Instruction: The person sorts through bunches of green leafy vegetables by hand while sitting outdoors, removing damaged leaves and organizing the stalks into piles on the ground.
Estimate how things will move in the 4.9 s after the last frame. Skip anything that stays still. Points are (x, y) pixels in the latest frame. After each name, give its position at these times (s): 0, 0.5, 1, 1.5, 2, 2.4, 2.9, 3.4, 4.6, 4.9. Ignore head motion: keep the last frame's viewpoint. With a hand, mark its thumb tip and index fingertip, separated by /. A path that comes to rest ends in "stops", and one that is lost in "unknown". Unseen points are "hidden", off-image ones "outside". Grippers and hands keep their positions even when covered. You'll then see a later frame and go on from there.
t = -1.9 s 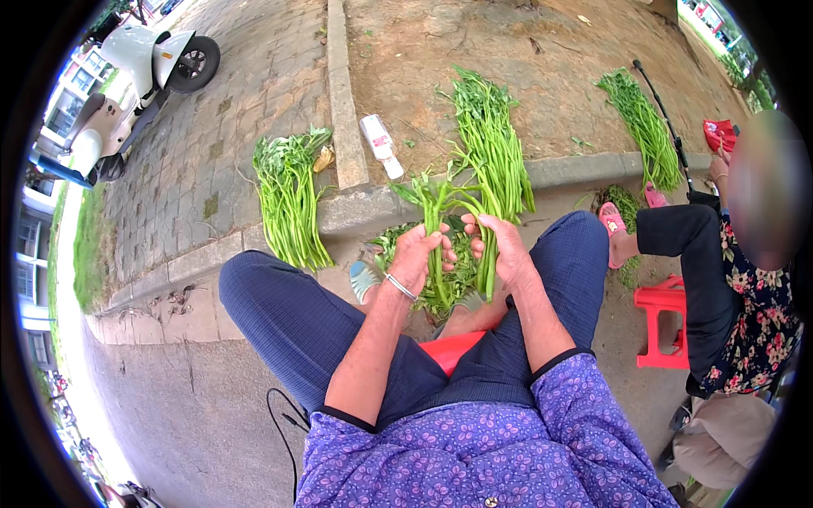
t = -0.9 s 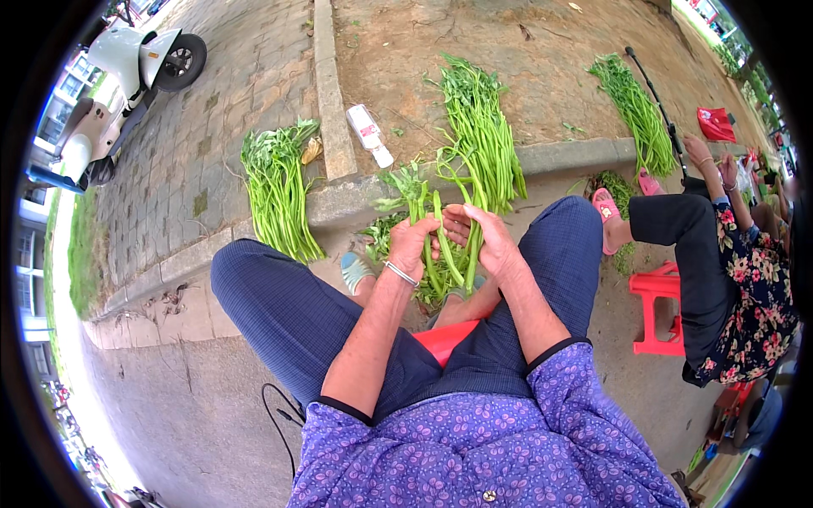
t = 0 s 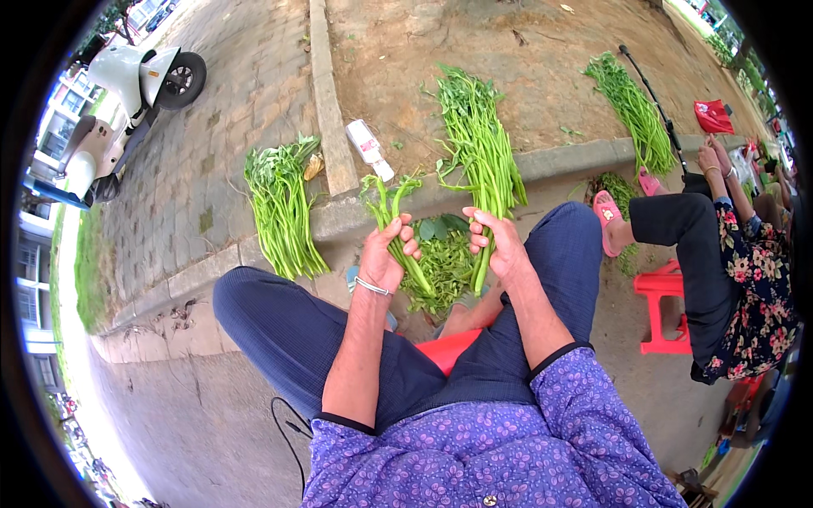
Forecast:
bunch of trimmed water spinach stalks: (434, 229) (450, 218) (455, 221) (467, 220) (466, 222) (456, 228) (455, 225) (454, 227) (445, 221) (432, 227)
left hand: (396, 218)/(407, 218) (434, 234)/(440, 237) (442, 240)/(447, 244) (454, 252)/(460, 260) (452, 251)/(457, 258) (444, 253)/(442, 259) (444, 250)/(438, 254) (446, 252)/(442, 255) (431, 243)/(429, 248) (426, 234)/(426, 239)
right hand: (478, 213)/(467, 213) (463, 219)/(455, 220) (465, 217)/(459, 218) (476, 215)/(469, 212) (477, 213)/(470, 214) (450, 243)/(445, 237) (445, 239)/(448, 243) (445, 237)/(451, 242) (453, 226)/(455, 234) (453, 232)/(450, 238)

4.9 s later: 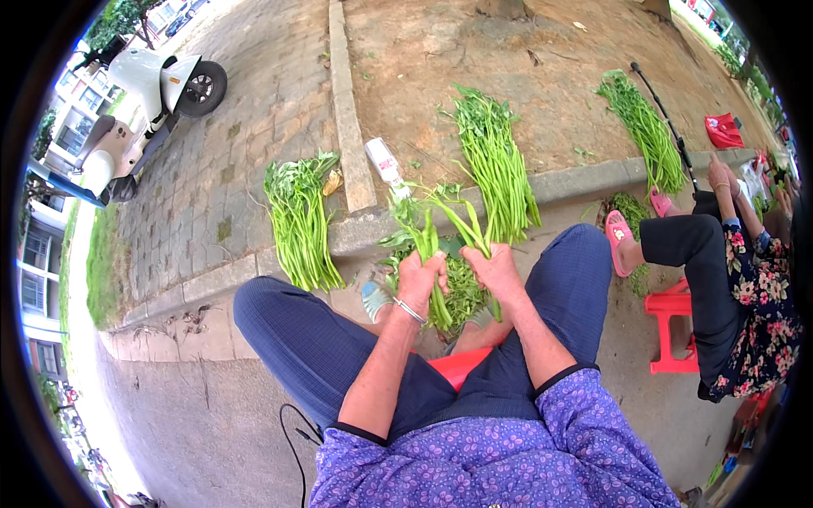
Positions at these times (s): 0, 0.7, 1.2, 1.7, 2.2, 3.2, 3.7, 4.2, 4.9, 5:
bunch of trimmed water spinach stalks: (447, 245) (449, 255) (418, 257) (450, 248) (440, 277) (419, 272) (414, 271) (427, 268) (442, 271) (436, 272)
left hand: (441, 252)/(441, 256) (467, 266)/(463, 268) (418, 241)/(421, 242) (468, 267)/(466, 269) (458, 295)/(458, 294) (441, 280)/(439, 270) (425, 269)/(428, 262) (442, 272)/(447, 268) (462, 281)/(460, 276) (451, 276)/(450, 274)
right hand: (468, 250)/(465, 257) (463, 250)/(453, 259) (478, 238)/(461, 244) (463, 249)/(452, 266) (462, 265)/(444, 290) (469, 270)/(456, 274) (490, 259)/(477, 261) (489, 257)/(475, 260) (471, 267)/(460, 269) (478, 263)/(465, 264)

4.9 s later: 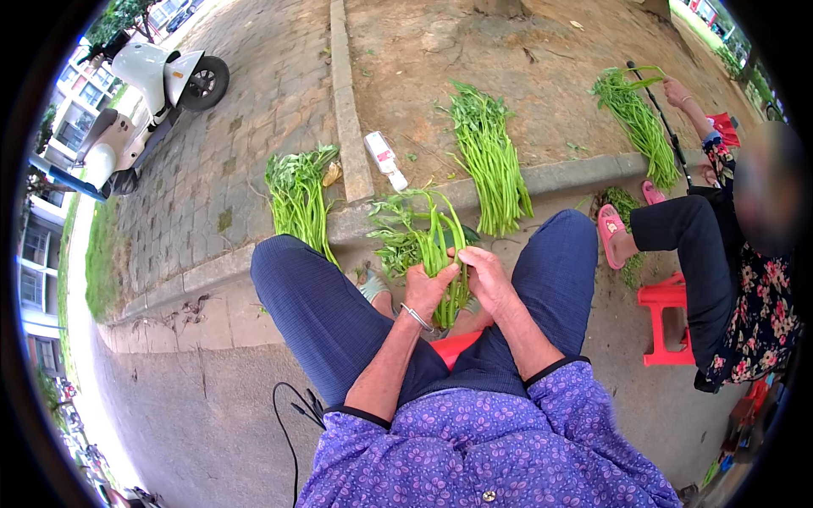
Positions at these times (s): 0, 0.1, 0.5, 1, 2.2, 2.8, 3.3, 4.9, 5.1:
bunch of trimmed water spinach stalks: (436, 254) (430, 255) (405, 256) (403, 259) (453, 243) (440, 256) (433, 259) (447, 255) (448, 257)
left hand: (455, 264)/(453, 259) (444, 259)/(444, 257) (396, 242)/(408, 245) (393, 240)/(401, 235) (462, 269)/(465, 272) (427, 249)/(438, 257) (405, 247)/(411, 246) (417, 244)/(431, 245) (419, 244)/(433, 245)
right hand: (464, 251)/(453, 253) (470, 246)/(458, 247) (498, 235)/(484, 234) (501, 228)/(490, 230) (463, 250)/(465, 254) (486, 232)/(479, 237) (488, 231)/(479, 235) (474, 241)/(463, 244) (474, 242)/(463, 243)

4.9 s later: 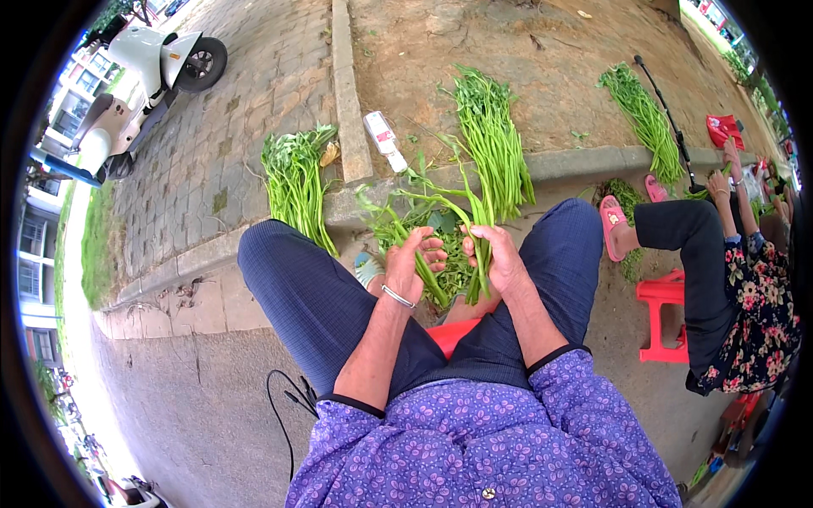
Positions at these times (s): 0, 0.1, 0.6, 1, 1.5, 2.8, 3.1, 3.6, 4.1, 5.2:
bunch of trimmed water spinach stalks: (447, 241) (447, 243) (455, 241) (447, 232) (446, 233) (449, 233) (446, 235) (458, 236) (467, 237) (472, 234)
left hand: (416, 228)/(430, 230) (418, 229)/(432, 231) (425, 230)/(433, 230) (438, 230)/(449, 237) (428, 230)/(437, 232) (426, 234)/(437, 234) (432, 232)/(445, 242) (440, 235)/(450, 236) (440, 242)/(443, 239) (462, 264)/(464, 254)
right hand: (475, 227)/(463, 230) (475, 228)/(464, 229) (467, 237)/(459, 231) (440, 254)/(440, 246) (445, 255)/(444, 251) (443, 251)/(440, 242) (434, 258)/(436, 250) (452, 240)/(451, 238) (471, 225)/(466, 226) (466, 227)/(465, 226)

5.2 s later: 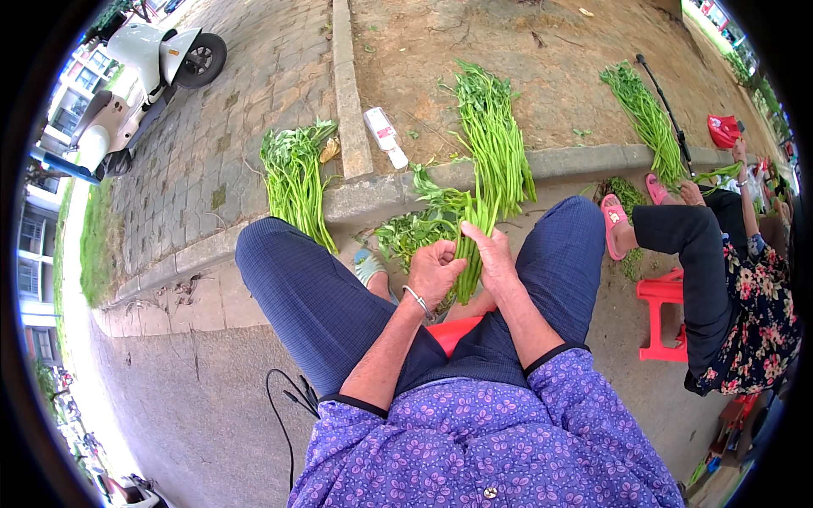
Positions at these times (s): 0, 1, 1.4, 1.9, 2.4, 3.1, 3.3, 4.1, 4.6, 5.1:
bunch of trimmed water spinach stalks: (474, 232) (478, 231) (470, 232) (474, 230) (473, 224) (434, 238) (414, 224) (388, 246) (455, 200) (493, 107)
left hand: (463, 262)/(466, 252) (461, 268)/(463, 264) (460, 260)/(462, 258) (461, 264)/(461, 267) (468, 268)/(464, 273) (420, 221)/(436, 221) (414, 221)/(424, 209) (376, 223)/(380, 220) (434, 234)/(450, 237) (483, 299)/(475, 284)
right hand: (468, 225)/(467, 224) (481, 225)/(469, 219) (471, 229)/(460, 224) (474, 227)/(466, 224) (467, 232)/(466, 223) (432, 271)/(434, 263) (429, 276)/(434, 269) (427, 284)/(421, 246) (470, 221)/(463, 211) (528, 124)/(532, 132)

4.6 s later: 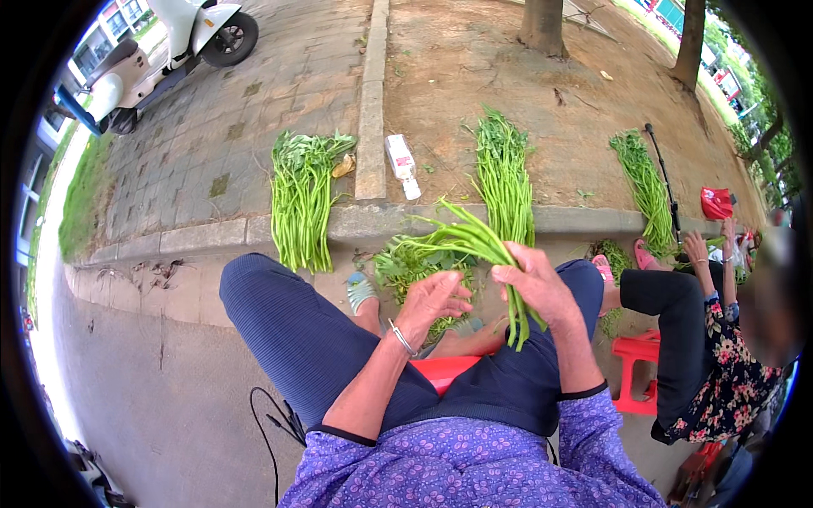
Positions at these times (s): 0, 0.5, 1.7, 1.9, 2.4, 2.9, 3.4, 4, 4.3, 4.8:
bunch of trimmed water spinach stalks: (485, 246) (534, 166) hidden hidden hidden hidden hidden hidden hidden hidden
left hand: (455, 275)/(465, 279) (486, 342)/(478, 327) (494, 354)/(489, 338) (492, 355)/(487, 340) (492, 357)/(487, 342) (274, 249)/(281, 242) (311, 265)/(309, 268) (325, 243)/(307, 238) (331, 242)/(311, 238) (327, 242)/(314, 240)
right hand: (497, 269)/(489, 258) (562, 188)/(563, 196) (511, 219)/(520, 215) (507, 223)/(518, 216) (516, 220)/(524, 222) (519, 224)/(528, 222) (454, 320)/(452, 312) (444, 342)/(445, 334) (433, 346)/(430, 337) (423, 336)/(424, 329)

